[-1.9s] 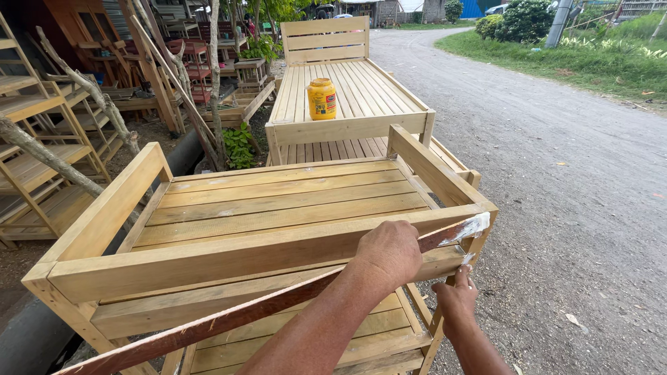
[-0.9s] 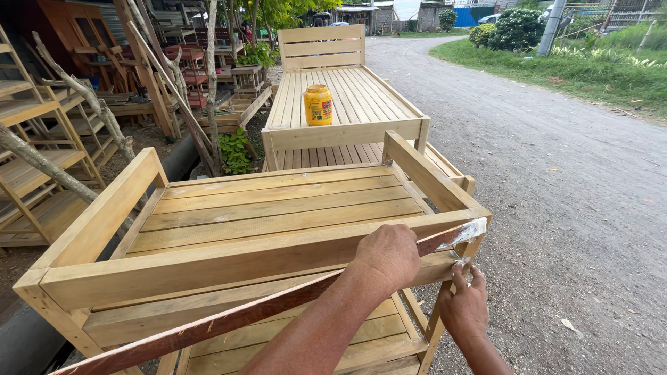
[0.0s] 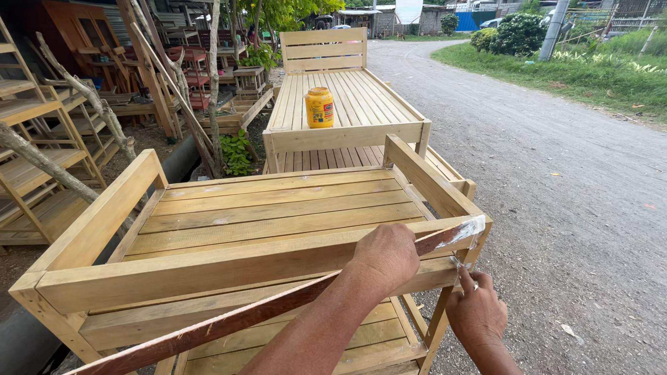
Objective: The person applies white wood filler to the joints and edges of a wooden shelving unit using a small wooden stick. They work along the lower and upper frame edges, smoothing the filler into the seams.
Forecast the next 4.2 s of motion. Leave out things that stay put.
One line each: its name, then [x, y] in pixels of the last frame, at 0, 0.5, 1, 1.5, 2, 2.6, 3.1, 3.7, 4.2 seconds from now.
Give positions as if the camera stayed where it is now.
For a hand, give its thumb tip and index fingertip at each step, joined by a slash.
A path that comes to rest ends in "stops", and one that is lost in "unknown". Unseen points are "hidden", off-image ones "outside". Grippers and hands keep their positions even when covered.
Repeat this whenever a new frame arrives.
right hand: [461, 294]/[464, 268] [452, 285]/[453, 254] [450, 288]/[461, 260] [444, 298]/[465, 283] [437, 298]/[464, 269] [433, 309]/[461, 280] [429, 311]/[458, 282] [437, 315]/[455, 287] [434, 310]/[464, 284]

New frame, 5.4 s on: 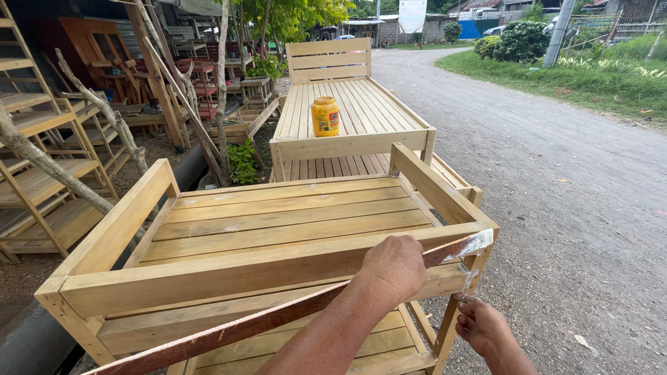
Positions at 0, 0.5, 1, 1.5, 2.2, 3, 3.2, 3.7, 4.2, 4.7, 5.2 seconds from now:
long reddish-brown wooden stick with white filler on its tip: [302, 307] [311, 304] [319, 307] [309, 319] [301, 324] [321, 334] [325, 331] [330, 330] [326, 322] [321, 320] [316, 317]
left hand: [417, 268]/[412, 269] [418, 267]/[415, 268] [421, 266]/[427, 263] [425, 257]/[426, 255] [414, 252]/[414, 246] [434, 257]/[433, 253] [433, 262]/[437, 256] [444, 274]/[450, 274] [442, 280]/[445, 276] [433, 276]/[438, 277] [428, 273]/[433, 275]
right hand: [463, 305]/[456, 295] [477, 283]/[473, 291] [493, 261]/[485, 266] [504, 236]/[496, 239] [500, 223]/[487, 213] [509, 227]/[489, 206] [515, 237]/[497, 215] [500, 307]/[491, 290] [469, 328]/[465, 312] [453, 333]/[460, 310] [451, 332]/[460, 313]

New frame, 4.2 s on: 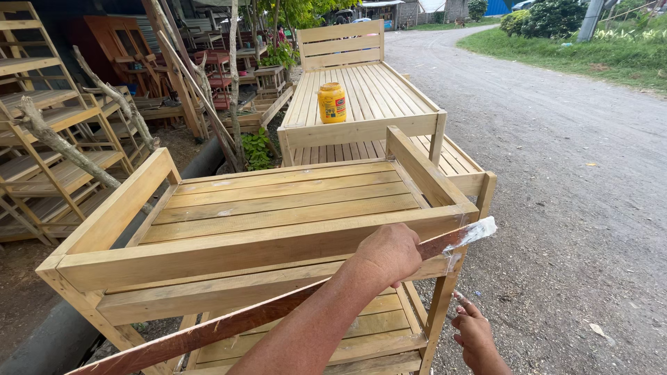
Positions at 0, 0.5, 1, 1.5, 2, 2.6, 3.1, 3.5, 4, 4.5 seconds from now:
long reddish-brown wooden stick with white filler on its tip: [296, 300] [291, 298] [287, 295] [286, 296] [282, 299] [283, 304] [287, 313] [260, 329] [207, 268] [80, 301]
left hand: [410, 261]/[416, 258] [402, 257]/[410, 259] [398, 255]/[405, 257] [395, 256]/[403, 256] [392, 258]/[401, 258] [394, 261]/[402, 263] [381, 265]/[392, 265] [353, 263]/[367, 263] [196, 280]/[208, 277] [66, 314]/[85, 307]
right hand: [456, 311]/[455, 296] [440, 316]/[451, 294] [438, 315]/[450, 297] [445, 310]/[458, 292] [444, 312]/[451, 295] [444, 320]/[445, 295] [480, 271]/[484, 250] [440, 246]/[441, 217] [299, 245]/[284, 216] [205, 248]/[197, 216]

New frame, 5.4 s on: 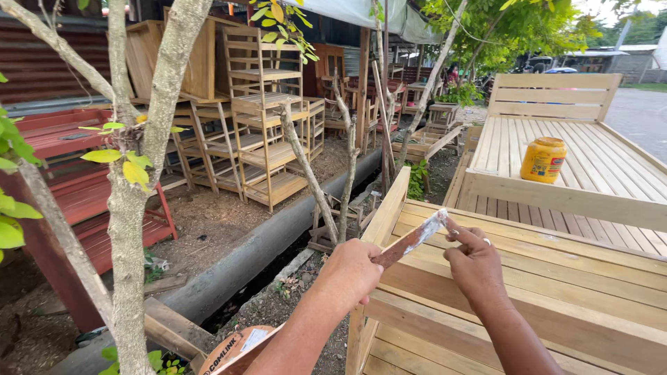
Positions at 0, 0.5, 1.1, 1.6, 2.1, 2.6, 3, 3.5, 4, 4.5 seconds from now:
long reddish-brown wooden stick with white filler on its tip: [386, 259] [349, 233] [346, 237] [349, 234] [344, 235] [345, 233] [341, 232] stops
left hand: [378, 268]/[383, 267] [339, 242]/[344, 244] [336, 247]/[342, 247] [338, 244]/[344, 242] [333, 244]/[341, 242] [334, 242]/[340, 240] [330, 242]/[337, 239] stops
right hand: [448, 253]/[444, 222] [408, 259]/[396, 245] [392, 266]/[374, 251] [394, 272]/[373, 251] [394, 273]/[370, 253] [394, 274]/[371, 256] [395, 268]/[378, 242] [388, 274]/[360, 256] [387, 275]/[367, 256] [384, 271]/[367, 252]

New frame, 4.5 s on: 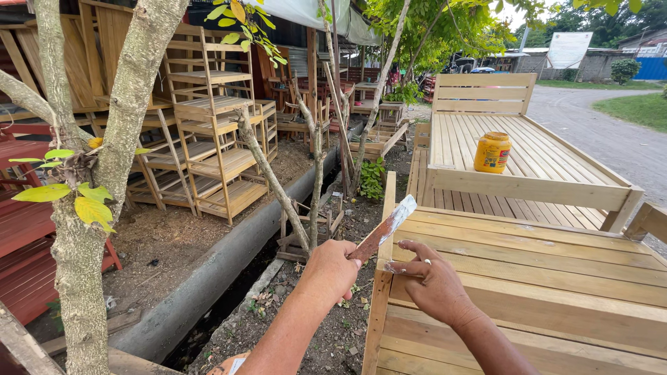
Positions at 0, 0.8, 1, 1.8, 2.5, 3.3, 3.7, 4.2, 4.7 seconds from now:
long reddish-brown wooden stick with white filler on its tip: [366, 249] [366, 246] [361, 246] [356, 251] [354, 252] [353, 250] [353, 248] [352, 252] [354, 255]
left hand: [357, 260]/[361, 257] [357, 258]/[361, 253] [352, 258]/[357, 259] [348, 264]/[350, 266] [345, 265]/[349, 267] [342, 265]/[344, 263] [344, 261]/[347, 260] [342, 265]/[344, 265] [346, 267]/[349, 265]
right hand: [413, 283]/[390, 265] [402, 269]/[382, 254] [405, 263]/[385, 255] [417, 261]/[395, 250] [406, 266]/[382, 256] [398, 272]/[384, 256] [399, 269]/[384, 259] [415, 263]/[400, 261] [381, 289]/[388, 308]

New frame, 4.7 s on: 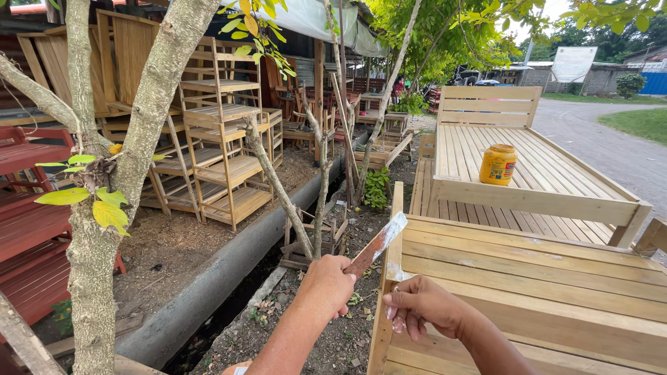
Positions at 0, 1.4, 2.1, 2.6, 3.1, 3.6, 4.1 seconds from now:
long reddish-brown wooden stick with white filler on its tip: [361, 264] [369, 262] [379, 260] [379, 263] [380, 265] [377, 284] [369, 298]
left hand: [352, 275]/[355, 273] [361, 273]/[363, 270] [373, 272]/[375, 273] [371, 275]/[372, 274] [371, 279]/[373, 275] [369, 296]/[372, 293] [362, 309]/[369, 309]
right hand: [387, 299]/[394, 317] [421, 306]/[403, 311] [438, 319]/[427, 284] [430, 326]/[411, 285] [412, 325]/[402, 280] [447, 268]/[434, 234] [436, 272]/[414, 245]

